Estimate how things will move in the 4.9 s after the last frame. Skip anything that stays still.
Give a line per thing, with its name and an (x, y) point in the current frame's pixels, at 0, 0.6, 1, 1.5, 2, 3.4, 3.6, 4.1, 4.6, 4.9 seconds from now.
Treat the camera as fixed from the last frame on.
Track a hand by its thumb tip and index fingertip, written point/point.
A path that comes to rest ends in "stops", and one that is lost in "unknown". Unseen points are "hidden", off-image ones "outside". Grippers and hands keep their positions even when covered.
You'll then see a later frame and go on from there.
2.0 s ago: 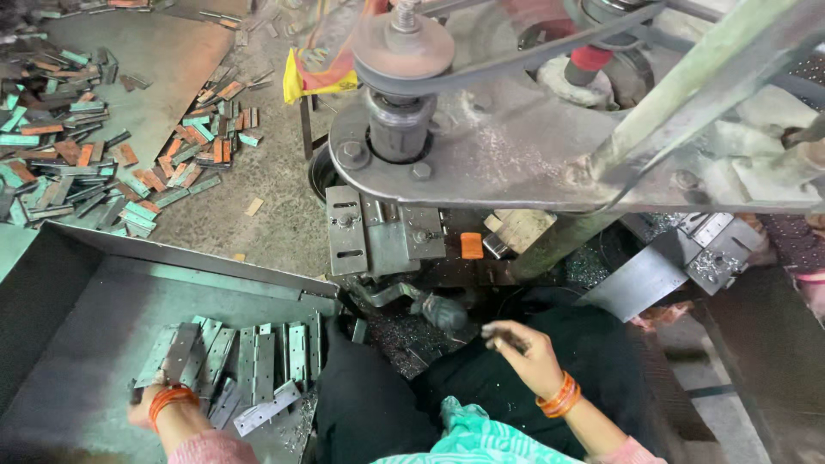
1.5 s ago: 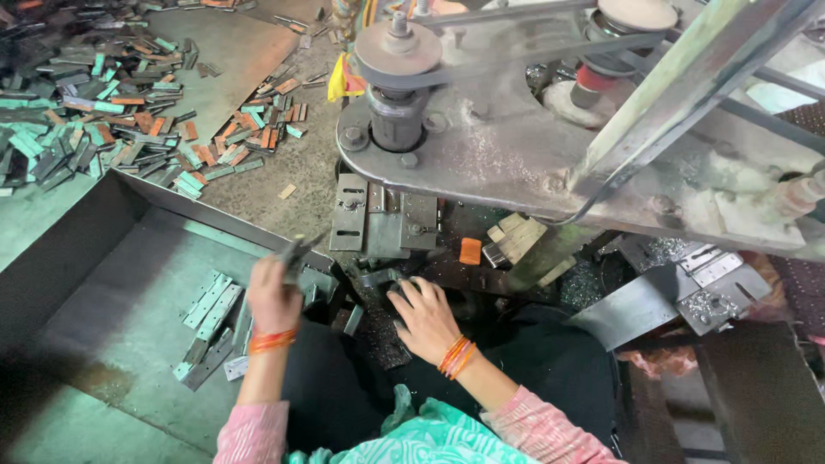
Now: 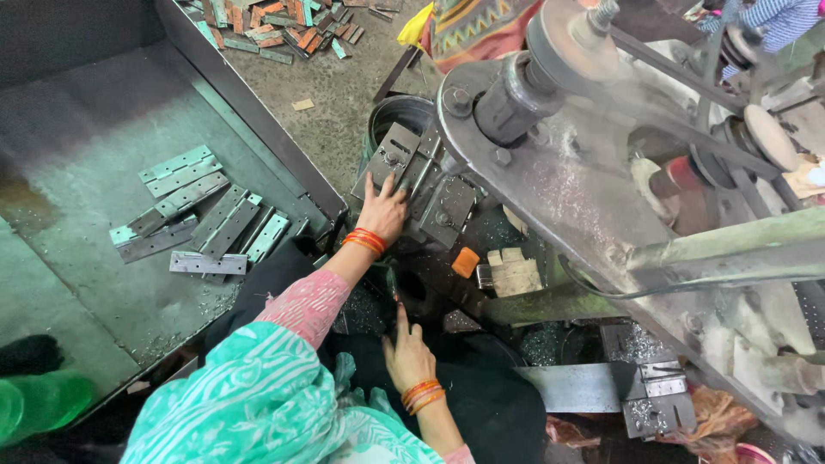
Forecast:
drill press feed lever with black grip: (400, 309) (404, 287) (394, 303) (391, 301) (401, 282) (413, 283) (405, 277) (399, 286) (397, 284) (393, 298)
steel butt hinge: (420, 177) (423, 175) (429, 172) (431, 159) (418, 187) (409, 202) (416, 194) (417, 183) stops
left hand: (403, 210)/(400, 206) (406, 210)/(403, 205) (407, 210)/(407, 205) (415, 191)/(413, 184) (397, 226)/(393, 219) (396, 242)/(398, 213) (396, 225)/(400, 213) (401, 214)/(402, 206) (406, 210)/(401, 200) (407, 211)/(406, 201)
right hand: (383, 338)/(404, 301) (392, 317)/(412, 279) (378, 335)/(402, 294) (373, 336)/(398, 295) (392, 298)/(408, 273) (409, 242)/(413, 221) (400, 285)/(416, 258) (393, 309)/(408, 274) (391, 305)/(407, 272) (379, 327)/(399, 285)

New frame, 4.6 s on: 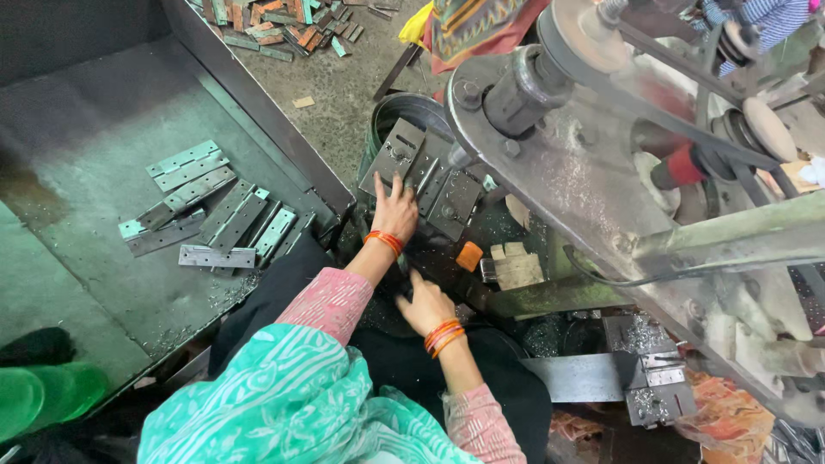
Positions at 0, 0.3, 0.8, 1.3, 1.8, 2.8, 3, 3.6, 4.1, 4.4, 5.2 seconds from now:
steel butt hinge: (425, 180) (425, 182) (429, 176) (430, 164) (438, 157) (435, 161) (435, 161) (435, 161) (435, 161) (435, 161) hidden
steel butt hinge: (236, 217) (236, 217) (236, 217) (236, 217) (236, 217) (241, 218) (237, 212) (390, 194) (420, 207) (424, 190) (425, 178)
left hand: (412, 211)/(407, 202) (413, 212)/(411, 203) (411, 214)/(411, 204) (418, 201)/(417, 196) (421, 185)/(420, 180) (250, 235)/(248, 224) (240, 229)/(240, 208) (369, 190)/(364, 162) (402, 248)/(402, 218) (406, 229)/(407, 206) (411, 209)/(408, 203)
right hand: (399, 304)/(413, 272) (386, 327)/(406, 285) (390, 328)/(409, 285) (397, 311)/(411, 276) (399, 311)/(410, 277) (397, 298)/(410, 274) (398, 299)/(410, 273) (400, 298)/(410, 271) (398, 297)/(411, 269) (391, 318)/(410, 282) (395, 316)/(409, 281)

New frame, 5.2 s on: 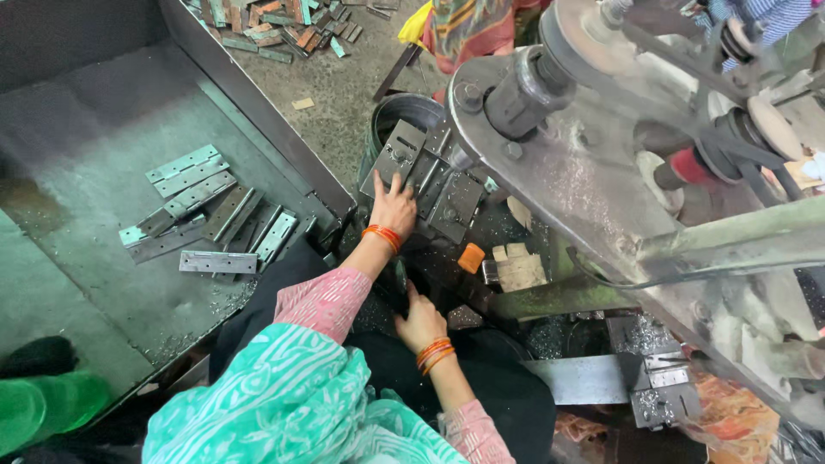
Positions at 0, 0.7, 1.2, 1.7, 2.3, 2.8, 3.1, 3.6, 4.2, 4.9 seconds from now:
drill press feed lever with black grip: (401, 290) (404, 284) (403, 293) (400, 294) (408, 279) (410, 280) (419, 294) (419, 294) (407, 301) (403, 288)
steel butt hinge: (427, 177) (430, 175) (439, 167) (439, 155) (427, 181) (418, 209) (431, 222) (419, 200) (430, 191) (430, 172)
left hand: (412, 207)/(409, 201) (411, 205)/(412, 199) (415, 205)/(416, 200) (419, 190)/(419, 181) (405, 221)/(401, 216) (401, 229)/(406, 216) (404, 208)/(406, 198) (405, 224)/(407, 201) (412, 225)/(409, 209) (412, 205)/(411, 200)
right hand: (396, 316)/(410, 280) (399, 309)/(413, 275) (387, 327)/(407, 285) (388, 327)/(403, 286) (401, 297)/(411, 274) (403, 286)/(419, 266) (448, 245)/(460, 229) (414, 238)/(419, 211) (392, 329)/(401, 295) (397, 314)/(406, 287)

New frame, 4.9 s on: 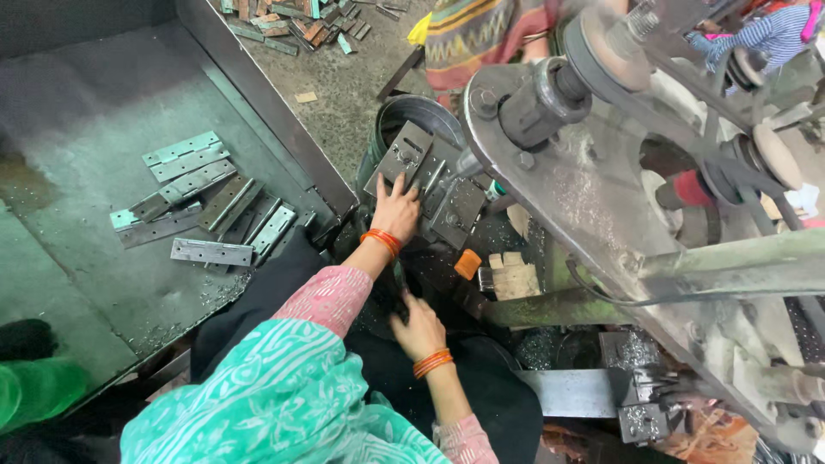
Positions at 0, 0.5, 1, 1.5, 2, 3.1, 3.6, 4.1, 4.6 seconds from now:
steel butt hinge: (432, 179) (435, 174) (439, 159) (442, 161) (443, 159) (443, 159) (443, 159) hidden hidden
steel butt hinge: (229, 205) (229, 205) (229, 205) (229, 205) (232, 215) (426, 215) (426, 196) (432, 185) (428, 177)
left hand: (412, 211)/(412, 205) (415, 215)/(413, 209) (422, 199)/(420, 194) (425, 195)/(421, 191) (290, 221)/(289, 207) (406, 245)/(408, 223) (408, 240)/(412, 231) (409, 230)/(420, 216) (411, 210)/(411, 200)
right hand: (394, 320)/(404, 292) (383, 333)/(393, 303) (382, 330)/(389, 306) (387, 331)/(391, 305) (397, 308)/(404, 287) (398, 312)/(407, 288) (397, 312)/(408, 286) (384, 334)/(391, 306) (378, 333)/(387, 306)

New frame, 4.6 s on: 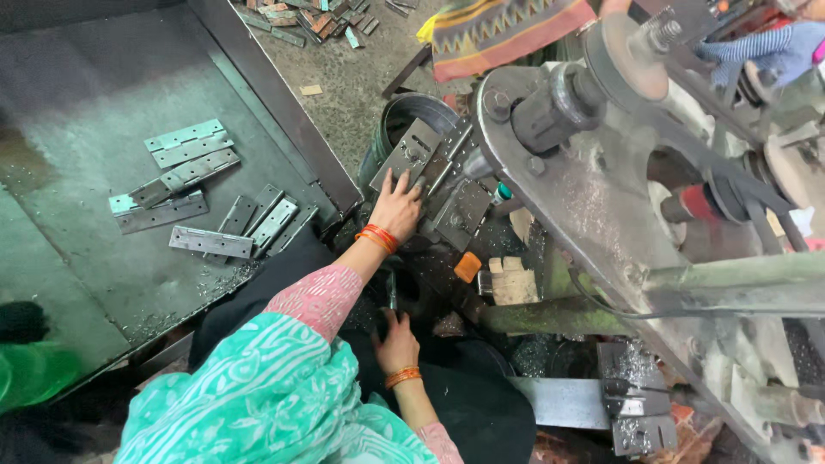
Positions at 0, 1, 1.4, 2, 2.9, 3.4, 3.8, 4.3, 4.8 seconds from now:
drill press feed lever with black grip: (392, 307) (407, 290) (399, 304) (392, 311) (402, 292) (414, 307) (414, 307) (406, 301) (416, 290)
steel butt hinge: (437, 178) (444, 165) (449, 156) (452, 160) (423, 210) (449, 222) (421, 207) (438, 194) (446, 187)
left hand: (417, 211)/(417, 201) (428, 199)/(428, 188) (433, 193)/(430, 184) (435, 193)/(432, 188) (407, 237)/(409, 227) (419, 200)/(431, 186) (411, 219)/(410, 197) (417, 229)/(415, 217) (418, 214)/(422, 203)
right hand: (376, 334)/(387, 307) (398, 310)/(410, 285) (387, 325)/(395, 303) (375, 335)/(383, 312) (395, 302)/(409, 281) (462, 248)/(474, 239) (418, 242)/(423, 226) (391, 331)/(401, 298) (399, 319)/(411, 294)

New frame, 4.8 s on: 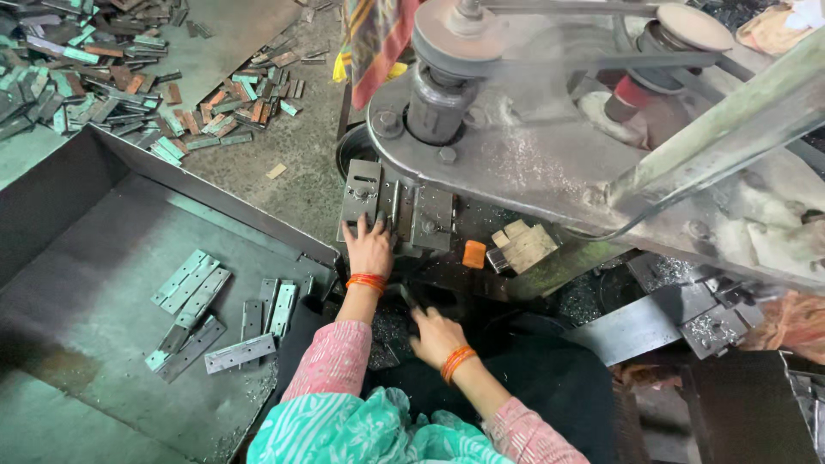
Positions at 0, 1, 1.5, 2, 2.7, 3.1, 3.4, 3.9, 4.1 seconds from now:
drill press feed lever with black grip: (415, 311) (403, 301) (406, 331) (393, 322) (394, 319) (394, 318) (394, 320) (395, 332) (390, 324)
steel butt hinge: (394, 206) (387, 185) (382, 178) (380, 192) stops
steel butt hinge: (240, 353) (240, 353) (240, 353) (233, 348) (250, 336) (242, 328) (241, 330) (322, 265) (366, 244)
left hand: (385, 241)/(385, 230) (386, 224)/(384, 216) (378, 216)/(375, 209) (246, 353)/(246, 331) (251, 363)/(238, 347) (241, 355)/(226, 343) (223, 349)/(204, 334) (293, 269)/(269, 245) (343, 248)/(325, 222)
right hand: (414, 343)/(415, 315) (406, 333)/(407, 305) (404, 357)/(404, 328) (396, 334)/(397, 308) (398, 333)/(400, 309) (398, 333)/(400, 308) (396, 335)/(400, 310) (398, 344)/(400, 320) (394, 340)/(394, 313)

